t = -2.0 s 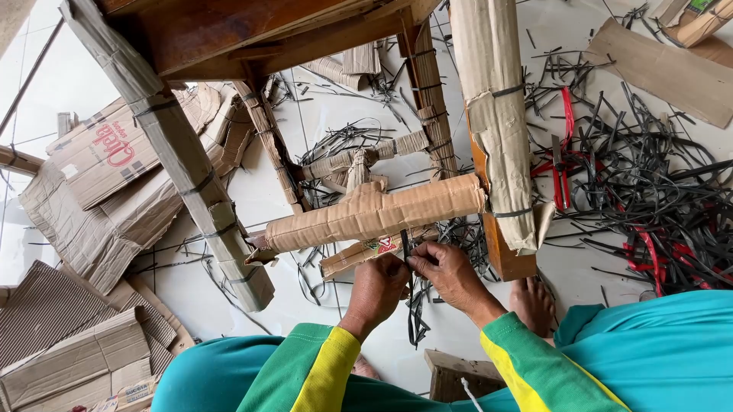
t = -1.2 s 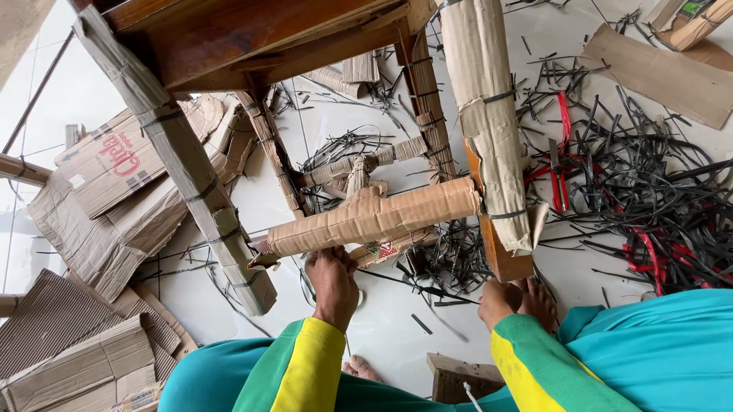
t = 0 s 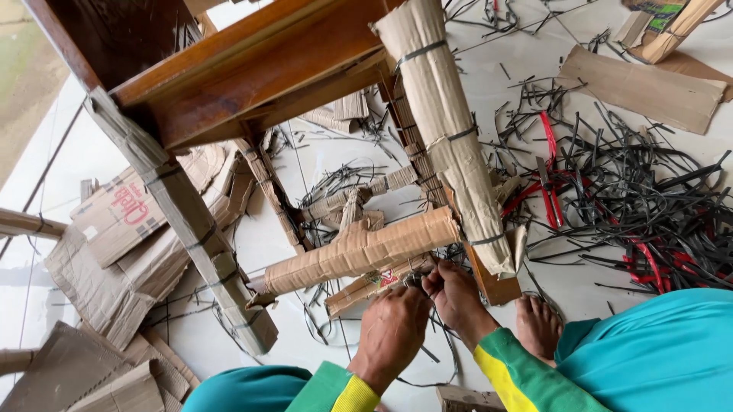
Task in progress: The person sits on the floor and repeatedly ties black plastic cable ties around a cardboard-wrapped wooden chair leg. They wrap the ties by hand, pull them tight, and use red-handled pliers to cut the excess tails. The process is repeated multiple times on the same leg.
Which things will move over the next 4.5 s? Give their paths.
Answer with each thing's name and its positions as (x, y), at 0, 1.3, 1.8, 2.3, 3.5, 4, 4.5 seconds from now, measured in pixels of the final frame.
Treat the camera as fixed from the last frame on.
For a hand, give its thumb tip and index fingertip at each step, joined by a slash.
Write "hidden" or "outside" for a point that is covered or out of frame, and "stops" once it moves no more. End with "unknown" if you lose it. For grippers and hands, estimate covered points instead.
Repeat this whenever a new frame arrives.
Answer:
long black plastic tie: (426, 292) (417, 256) (442, 250) (430, 251) (450, 243) (441, 239) (437, 239)
left hand: (426, 297)/(416, 316) (430, 207)/(420, 196) (444, 242)/(444, 231) (433, 243)/(446, 252) (450, 259)/(458, 265) (446, 240)/(452, 244) (435, 239)/(440, 236)
right hand: (439, 262)/(437, 263) (425, 241)/(435, 254) (444, 258)/(441, 266) (439, 286)/(427, 293) (464, 256)/(442, 235) (449, 266)/(445, 242) (454, 258)/(457, 260)

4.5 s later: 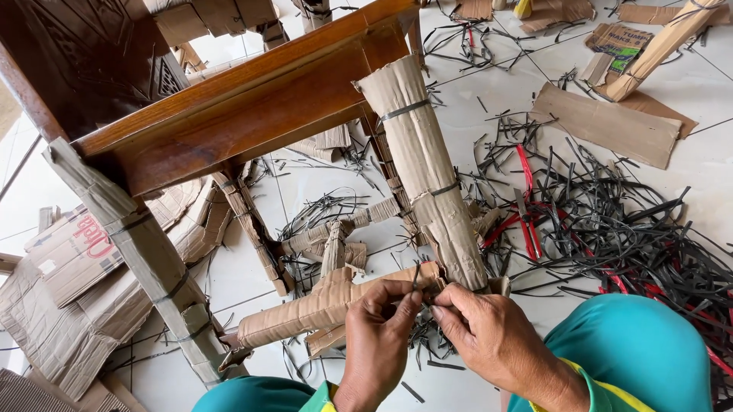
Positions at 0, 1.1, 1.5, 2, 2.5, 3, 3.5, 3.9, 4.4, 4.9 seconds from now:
long black plastic tie: (421, 292) (415, 278) (419, 279) (418, 278) (420, 282) (437, 297) (424, 292) (429, 296) (431, 291) (432, 285)
left hand: (420, 293)/(425, 290) (404, 260)/(392, 279) (412, 238)/(412, 260) (402, 221)/(399, 243) (380, 259)/(371, 290) (423, 304)/(443, 290) (429, 292)/(422, 311) (440, 313)/(436, 299) (428, 300)/(436, 296) (418, 291)/(429, 283)
right hand: (439, 311)/(442, 312) (431, 317)/(419, 311) (451, 296)/(437, 305) (433, 313)/(424, 317) (449, 322)/(429, 318) (451, 323)/(447, 320) (451, 303)/(440, 261) (444, 298)/(444, 292) (440, 298)/(445, 302) (444, 295)/(451, 297)

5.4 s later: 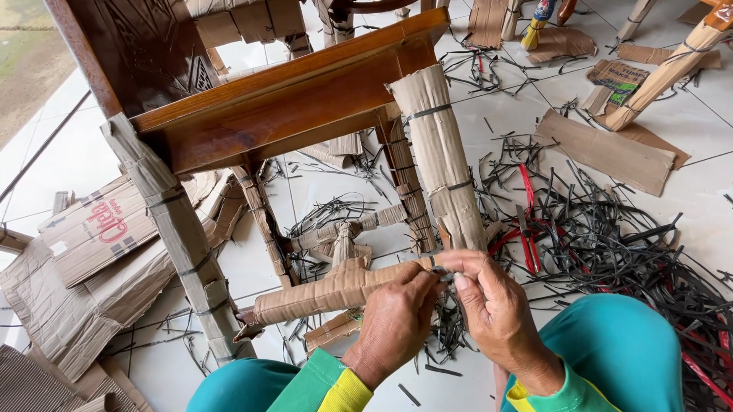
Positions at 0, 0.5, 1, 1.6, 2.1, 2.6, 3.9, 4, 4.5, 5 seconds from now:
long black plastic tie: (440, 274) (437, 271) (441, 267) (438, 271) (437, 271) (425, 290) (438, 280) (439, 278) (431, 285) (403, 288)
left hand: (441, 284)/(438, 285) (442, 275)/(442, 281) (429, 271)/(431, 268) (428, 272)/(429, 283) (423, 293)/(427, 293) (421, 328)/(434, 309) (432, 275)/(454, 289) (431, 277)/(454, 286) (425, 281)/(441, 298) (401, 295)/(411, 311)
right hand: (463, 277)/(445, 262) (451, 278)/(449, 253) (451, 280)/(456, 260) (457, 281)/(447, 266) (466, 258)/(462, 266) (432, 243)/(435, 260) (452, 303)/(438, 292) (456, 304)/(438, 292) (529, 247)/(515, 254) (528, 255)/(533, 246)

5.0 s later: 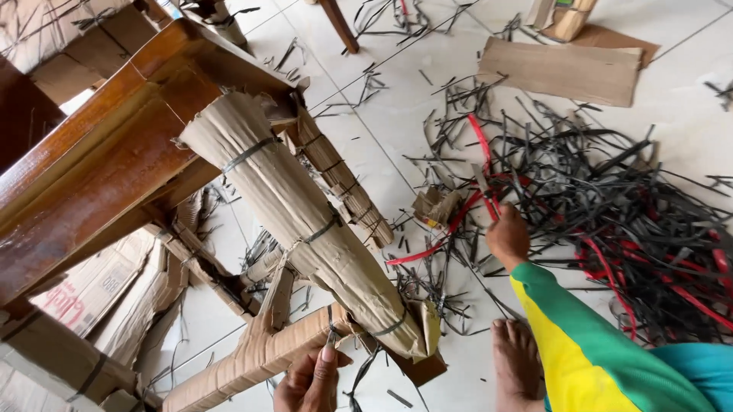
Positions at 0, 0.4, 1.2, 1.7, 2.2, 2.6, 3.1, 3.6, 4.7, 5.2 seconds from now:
wooden chair with cardboard-wrapped legs: (183, 217) (183, 217) (183, 217) (183, 217) (183, 217) (183, 217) (183, 217) (183, 217) (210, 210) (202, 218)
long black plastic tie: (333, 336) (335, 335) (337, 340) (335, 363) (297, 369) (303, 389) (329, 381) (331, 390) (346, 364) (341, 361)
red-handled cutters: (489, 197) (489, 204) (432, 310) (374, 340) (361, 367) (416, 350) hidden hidden hidden hidden
left hand: (330, 347)/(347, 360) (332, 354)/(331, 341) (324, 349)/(346, 372) (326, 356)/(333, 388) (299, 384)/(314, 410) (304, 396)/(322, 404) (289, 395)/(307, 401) (284, 396)/(220, 356) (314, 369)/(288, 336) (294, 381)/(268, 361)
right hand: (495, 222)/(500, 210) (486, 233)/(492, 231) (423, 340)/(408, 331) (369, 373)/(370, 382) (349, 388)/(343, 373) (495, 334)/(501, 320) (363, 356)/(356, 352) (342, 388)/(341, 406) (355, 346)/(350, 362) (341, 359)/(335, 372)

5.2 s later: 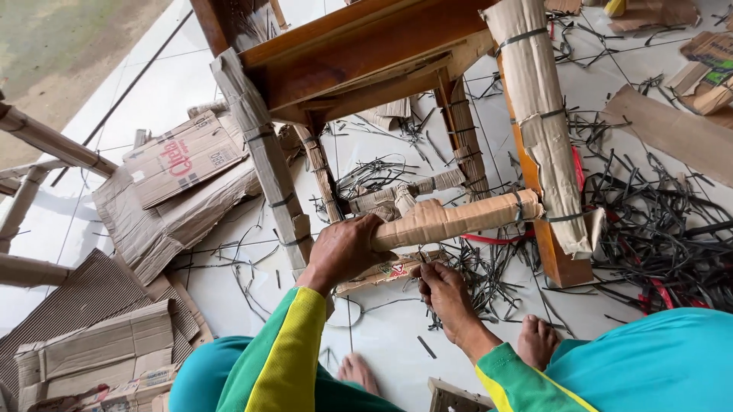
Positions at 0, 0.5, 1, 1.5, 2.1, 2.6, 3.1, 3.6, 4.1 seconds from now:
long black plastic tie: (420, 269) (423, 273) (399, 269) (398, 284) (392, 293) (393, 284) (420, 280) (411, 276) (402, 264)
left hand: (393, 257)/(378, 234) (389, 260)/(381, 233) (387, 260)/(381, 239) (390, 253)/(382, 235) (413, 256)/(380, 229) (392, 210)/(384, 224) (397, 204)/(387, 221) (397, 233)/(394, 232) (398, 227)/(405, 241)
right hand: (422, 267)/(412, 276) (425, 268)/(416, 275) (402, 268)/(392, 269) (400, 258)/(407, 259) (404, 266)/(406, 271) (395, 249)/(409, 261) (424, 252)/(410, 260) (407, 275)/(400, 271) (404, 274)/(398, 297)

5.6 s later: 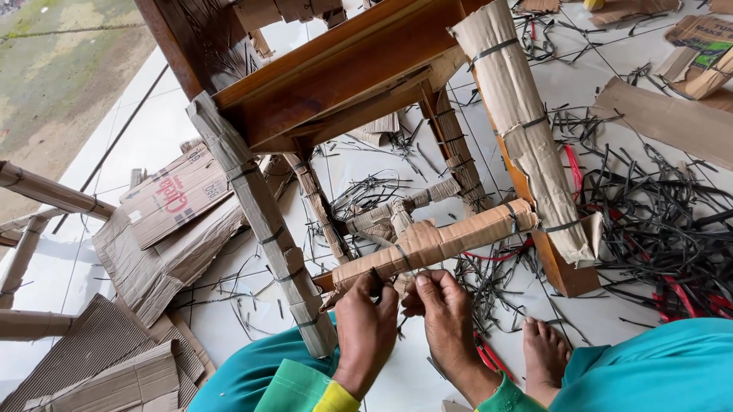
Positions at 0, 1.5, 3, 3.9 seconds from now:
long black plastic tie: (399, 280) (388, 295) (388, 288) (396, 293)
left hand: (384, 290)/(384, 304) (381, 275)/(401, 278) (366, 273)/(373, 291) (395, 285)/(403, 295)
right hand: (420, 277)/(413, 283) (406, 282)/(390, 285) (408, 291)/(400, 289) (406, 295)/(405, 290)

